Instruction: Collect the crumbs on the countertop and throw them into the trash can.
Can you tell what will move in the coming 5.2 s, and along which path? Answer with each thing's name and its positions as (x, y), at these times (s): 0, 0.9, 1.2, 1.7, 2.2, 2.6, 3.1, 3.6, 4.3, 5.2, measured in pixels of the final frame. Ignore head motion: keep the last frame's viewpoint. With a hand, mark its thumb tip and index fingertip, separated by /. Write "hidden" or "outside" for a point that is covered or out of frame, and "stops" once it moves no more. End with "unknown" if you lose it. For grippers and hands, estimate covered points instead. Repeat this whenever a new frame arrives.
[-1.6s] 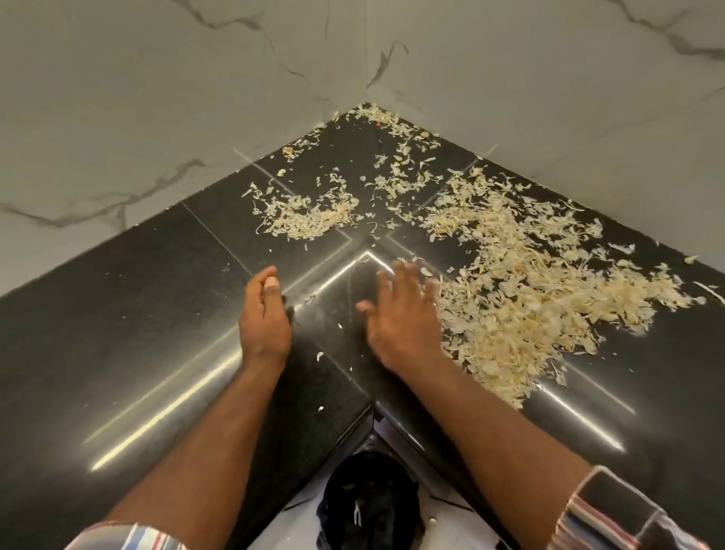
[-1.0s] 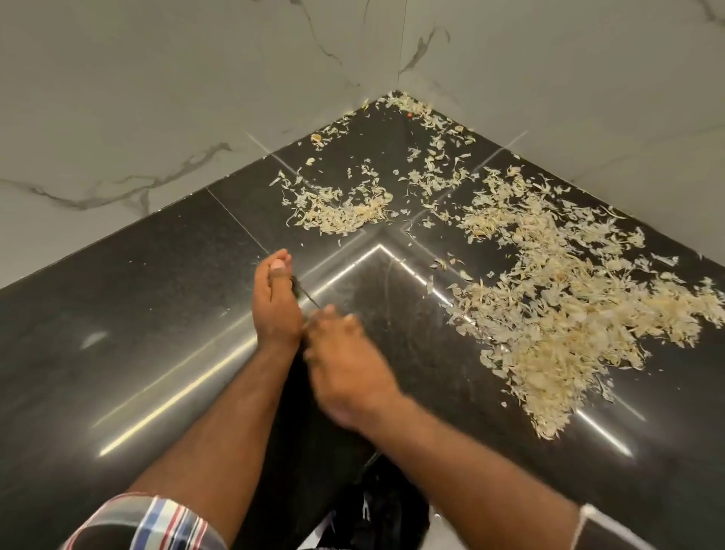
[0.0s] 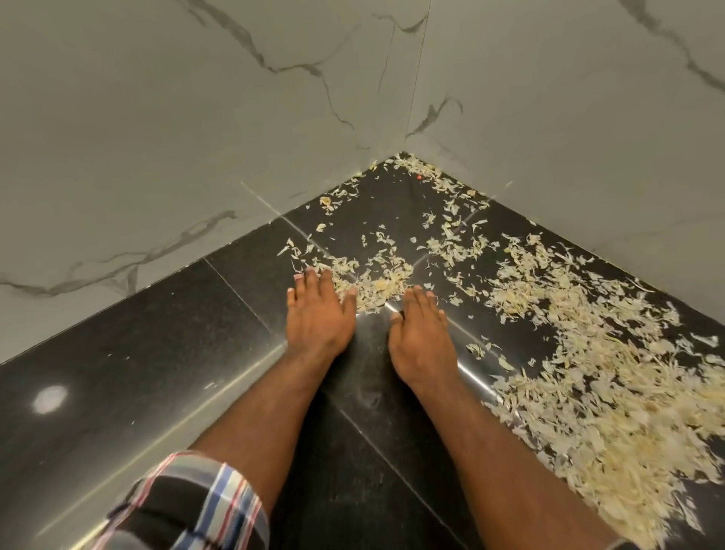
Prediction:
pale flaky crumbs: (595, 391) (560, 332) (548, 322) (542, 320) (518, 290) (520, 289) (525, 287) (531, 303) (581, 337) (617, 379)
left hand: (350, 286)/(321, 265) (412, 298)/(410, 272) (313, 251)/(303, 233) (306, 246)/(290, 228) (353, 229)/(343, 212) (346, 214)/(327, 199) (359, 202)/(343, 188) (383, 217)/(384, 209) (343, 245)/(358, 227) (390, 282)/(390, 274)
right hand: (398, 310)/(410, 287) (397, 253)/(405, 230) (333, 298)/(332, 275) (336, 282)/(345, 257) (367, 260)/(373, 244) (365, 262)/(369, 246) (364, 260)/(364, 246) (373, 259)/(365, 251) (378, 282)/(365, 269) (484, 348)/(505, 326)

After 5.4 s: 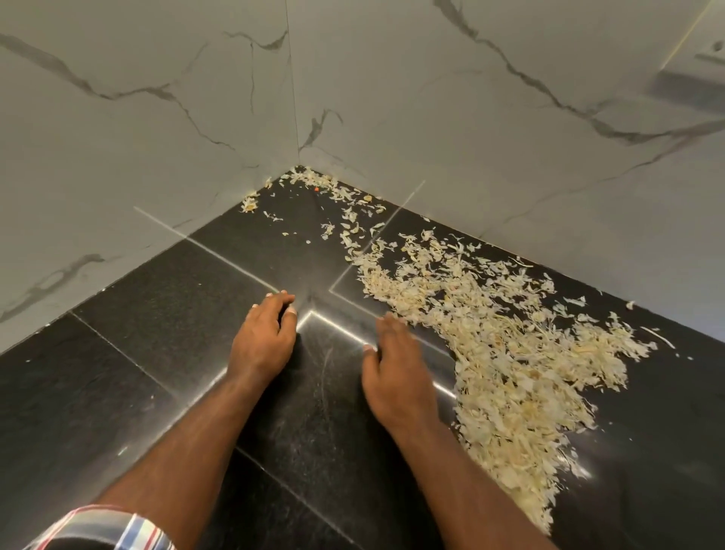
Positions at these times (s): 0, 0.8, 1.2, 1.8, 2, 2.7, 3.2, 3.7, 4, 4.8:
pale flaky crumbs: (504, 357) (451, 299) (428, 287) (432, 284) (433, 283) (433, 284) (446, 293) (453, 277) (415, 301) (442, 321)
left hand: (291, 309)/(292, 296) (268, 242)/(259, 226) (269, 204)/(257, 190) (296, 188)/(287, 179) (310, 179)/(311, 169) (324, 166)/(324, 157) (367, 198)/(372, 192) (305, 206)/(300, 199) (355, 212)/(346, 198) (408, 243)/(410, 232)
right hand: (369, 340)/(381, 309) (275, 266)/(276, 241) (279, 245)/(283, 226) (277, 249)/(278, 232) (278, 249)/(279, 232) (277, 251)/(278, 232) (275, 247)/(275, 238) (322, 213)/(314, 215) (373, 191)/(365, 185) (414, 238)/(403, 237)

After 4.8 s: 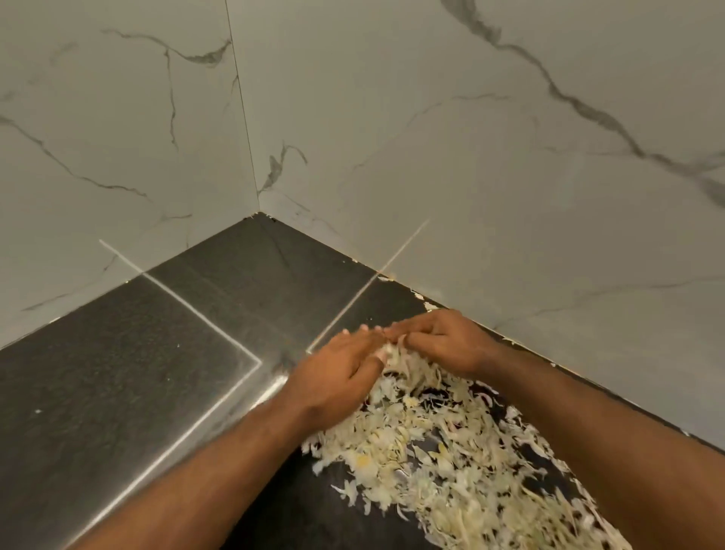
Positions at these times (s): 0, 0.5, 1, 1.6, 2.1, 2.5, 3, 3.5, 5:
pale flaky crumbs: (436, 454) (440, 460) outside (497, 549) (495, 527) (500, 530) outside outside outside
left hand: (382, 351)/(390, 325) (355, 329)/(356, 310) (466, 421)/(463, 378) (456, 405)/(440, 363) (457, 373)/(435, 336) (494, 394)/(482, 355) (548, 447)/(536, 400) (589, 481)/(565, 428) outside/(467, 473)
right hand: (395, 335)/(380, 330) (400, 310)/(391, 287) (459, 369)/(438, 341) (461, 383)/(447, 394) (516, 362)/(497, 337) (558, 388)/(537, 355) (576, 459)/(546, 410) (689, 518)/(643, 472) (576, 547)/(564, 478)

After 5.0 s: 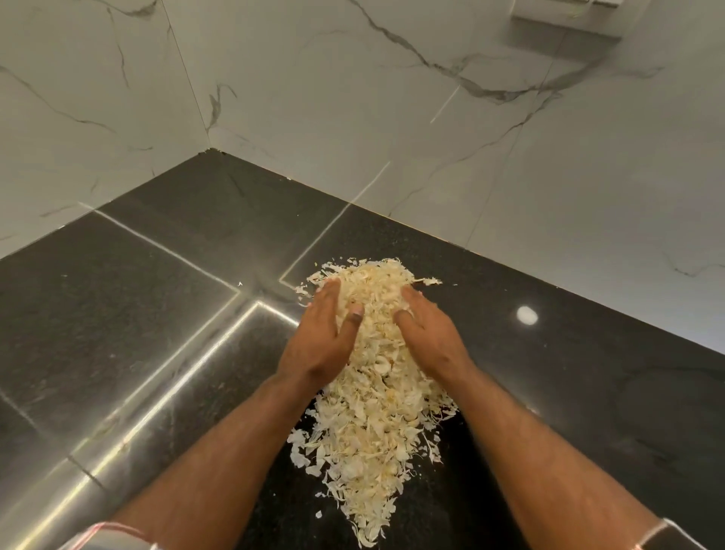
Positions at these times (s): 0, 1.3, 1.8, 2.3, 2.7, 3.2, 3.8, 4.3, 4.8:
pale flaky crumbs: (372, 380) (367, 391) (368, 385) (373, 340) (362, 356) (278, 514) outside outside outside
left hand: (361, 306)/(337, 276) (337, 314)/(326, 292) (366, 322)/(366, 301) (366, 300)/(374, 284) (353, 317)/(360, 300) (254, 477)/(270, 448) outside unknown
right hand: (397, 307)/(405, 283) (411, 323)/(420, 298) (378, 325)/(377, 304) (378, 300)/(374, 286) (368, 314)/(362, 297) (274, 468)/(259, 448) outside outside outside

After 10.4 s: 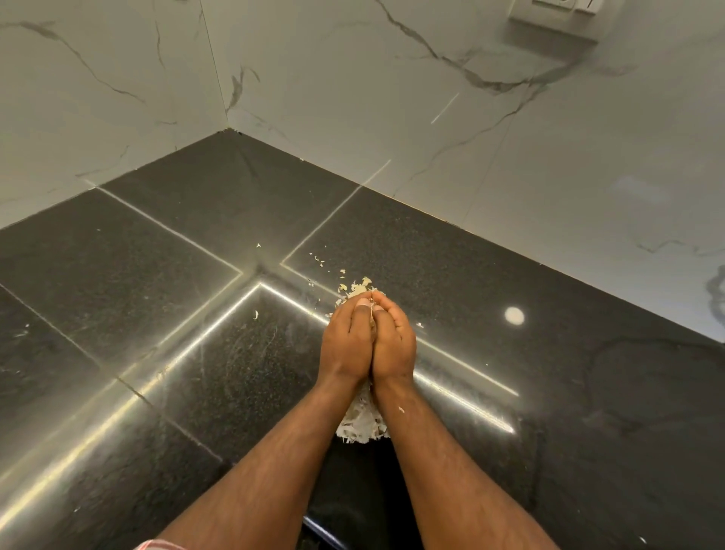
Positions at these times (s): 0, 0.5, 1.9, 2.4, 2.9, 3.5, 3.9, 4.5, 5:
pale flaky crumbs: (367, 346) (377, 341) outside outside (308, 533) (358, 395) (358, 395) (360, 362) (358, 344)
left hand: (365, 303)/(385, 296) (375, 301)/(384, 290) outside outside unknown
right hand: (374, 312)/(365, 294) (382, 305)/(380, 290) outside outside outside outside outside/(332, 506) (311, 414)/(360, 344) (347, 336)/(395, 299)

